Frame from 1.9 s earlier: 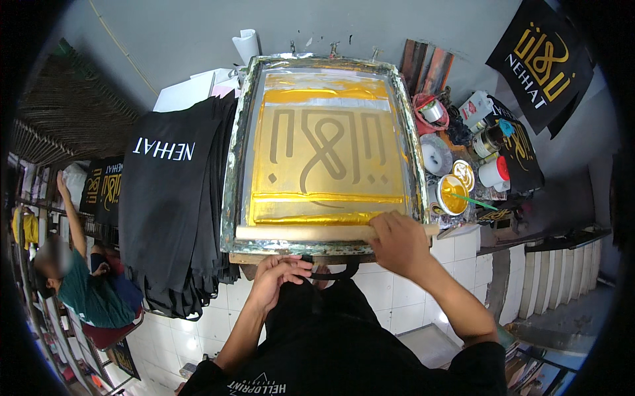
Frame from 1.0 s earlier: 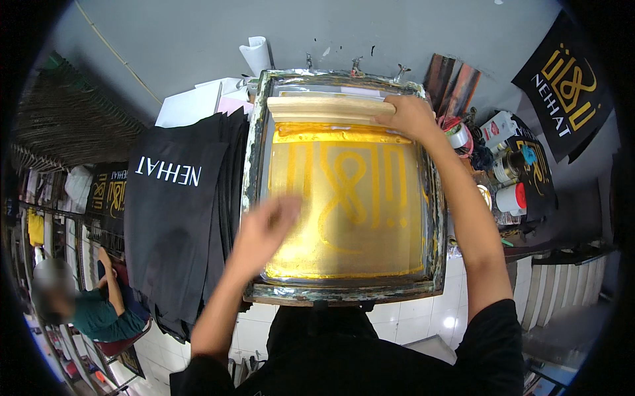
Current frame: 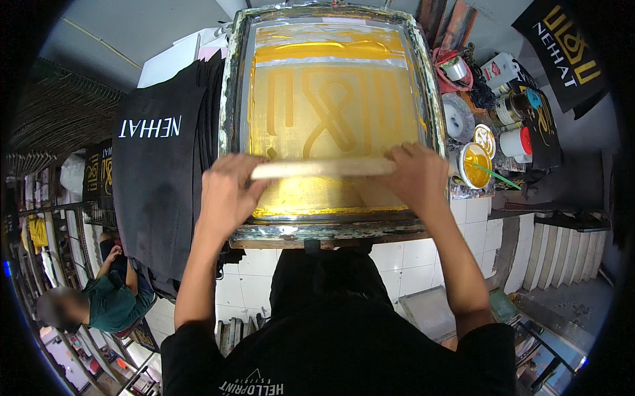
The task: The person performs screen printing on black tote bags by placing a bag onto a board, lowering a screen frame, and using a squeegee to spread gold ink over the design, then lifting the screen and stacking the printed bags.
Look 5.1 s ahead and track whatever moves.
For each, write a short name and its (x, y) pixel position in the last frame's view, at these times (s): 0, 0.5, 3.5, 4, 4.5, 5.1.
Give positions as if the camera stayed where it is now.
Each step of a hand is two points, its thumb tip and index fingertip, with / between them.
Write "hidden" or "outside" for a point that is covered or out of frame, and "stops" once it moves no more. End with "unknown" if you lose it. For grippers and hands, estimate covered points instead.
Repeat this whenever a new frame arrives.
wooden squeegee: (337, 168) (341, 208) hidden hidden hidden (350, 183)
screen printing frame: (332, 119) (332, 119) hidden hidden outside (331, 107)
black tote bag: (159, 178) (159, 178) (337, 129) (338, 126) (384, 122) hidden
left hand: (270, 179)/(262, 163) (270, 240)/(210, 195) (411, 77)/(371, 35) (412, 73)/(373, 32) (414, 13)/outside (298, 237)/(305, 236)
right hand: (375, 175)/(396, 161) (391, 215)/(400, 206) unknown

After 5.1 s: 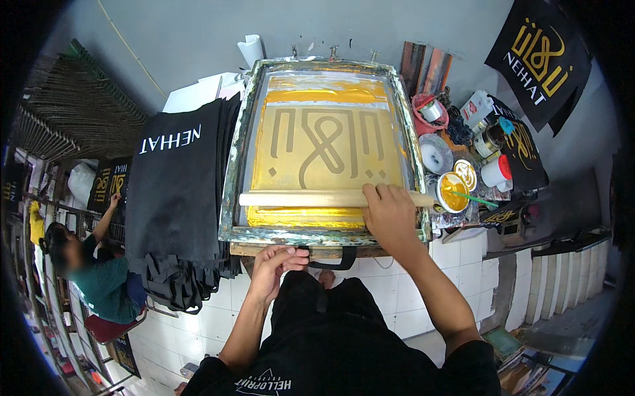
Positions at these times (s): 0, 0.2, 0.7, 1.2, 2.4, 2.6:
wooden squeegee: (335, 199) (335, 199) (330, 147) (329, 83) (330, 216) (329, 227)
left hand: (290, 247)/(297, 248) (289, 252)/(297, 249) (287, 259)/(298, 254) (283, 227)/(295, 224) (267, 223)/(267, 209) (270, 240)/(253, 199)
right hand: (368, 207)/(369, 192) (372, 210)/(373, 196) (358, 151)/(360, 141) (344, 92)/(354, 77) (353, 225)/(364, 212) (359, 233)/(364, 222)

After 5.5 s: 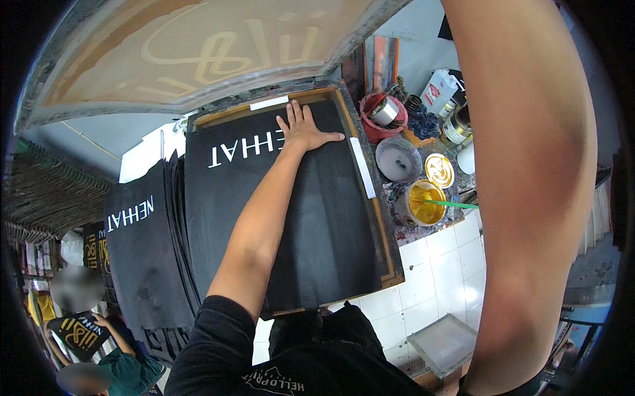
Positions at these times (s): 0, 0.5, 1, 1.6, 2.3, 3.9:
wooden squeegee: hidden hidden hidden (288, 276) (259, 117) (290, 279)
screen printing frame: hidden hidden (216, 51) (269, 199) (269, 193) (270, 206)
black tote bag: (286, 206) (290, 201) (299, 199) hidden hidden hidden
left hand: (343, 141)/(305, 106) (347, 133)/(305, 102) (323, 97)/(297, 81) (266, 307)/(277, 305) (261, 314)/(280, 306) (234, 299)/(223, 282)

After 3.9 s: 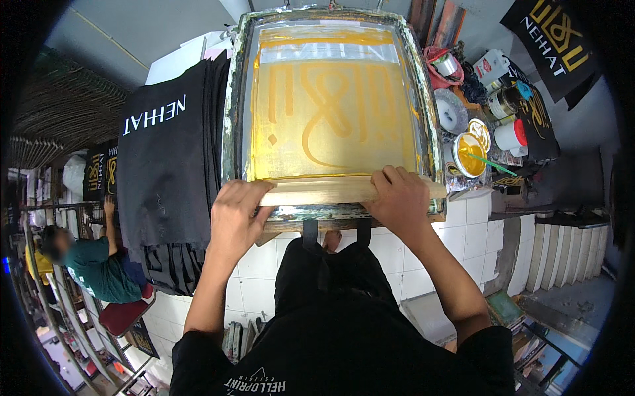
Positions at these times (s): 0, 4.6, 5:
wooden squeegee: (342, 190) hidden (351, 83)
screen printing frame: (332, 111) outside (337, 83)
left hand: (271, 207)/(264, 183) (407, 31)/(374, 12) (280, 203)/(295, 201)

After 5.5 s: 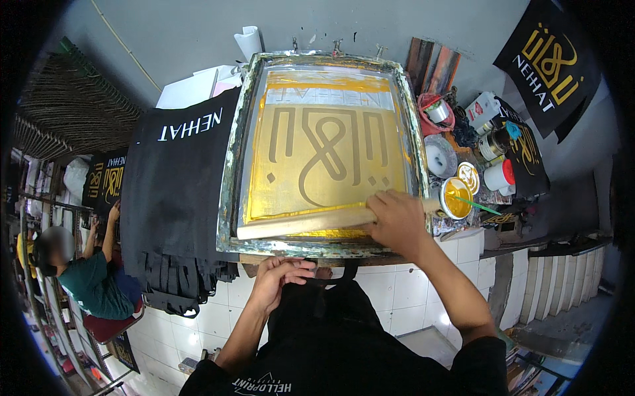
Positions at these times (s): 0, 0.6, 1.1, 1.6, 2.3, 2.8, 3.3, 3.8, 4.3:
wooden squeegee: (337, 219) (330, 78) (332, 105) (330, 181) (329, 230) outside hidden hidden hidden
screen printing frame: (326, 153) (327, 152) (327, 154) (327, 154) (328, 150) (334, 14) (332, 9) (332, 9) (338, 6)
black tote bag: hidden hidden hidden hidden hidden (329, 158) (335, 157) (304, 164) (142, 197)
left hand: (295, 263)/(303, 260) (288, 268)/(308, 269) (282, 107)/(277, 97) (269, 186)/(267, 172) (252, 259)/(168, 216) (235, 175)/(227, 176) (253, 174)/(239, 153) (214, 149)/(210, 144) (209, 204)/(191, 174)
right hand: (359, 227)/(374, 210) (341, 89)/(357, 73) (337, 116)/(362, 104) (345, 191)/(367, 178) (379, 236)/(380, 221) outside unknown

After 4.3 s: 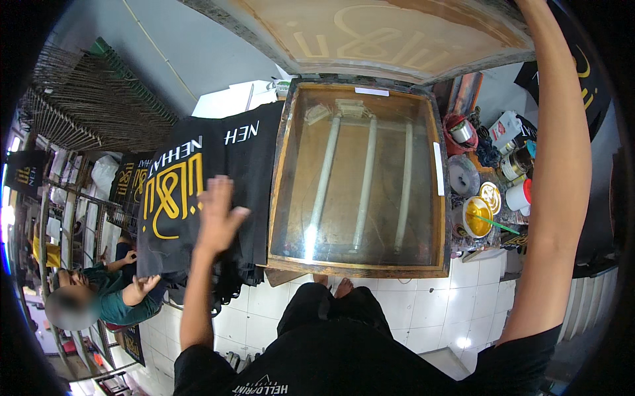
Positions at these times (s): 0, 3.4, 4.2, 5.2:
wooden squeegee: hidden hidden (367, 199) (364, 145)
screen printing frame: (367, 32) (365, 29) (358, 161) (357, 170)
black tote bag: (243, 188) (365, 176) hidden hidden
left hand: (242, 211)/(227, 181) (426, 197)/(422, 145) (317, 260)/(326, 265) (317, 273)/(330, 270)
right hand: outside outside (402, 217)/(408, 201) (386, 149)/(389, 139)

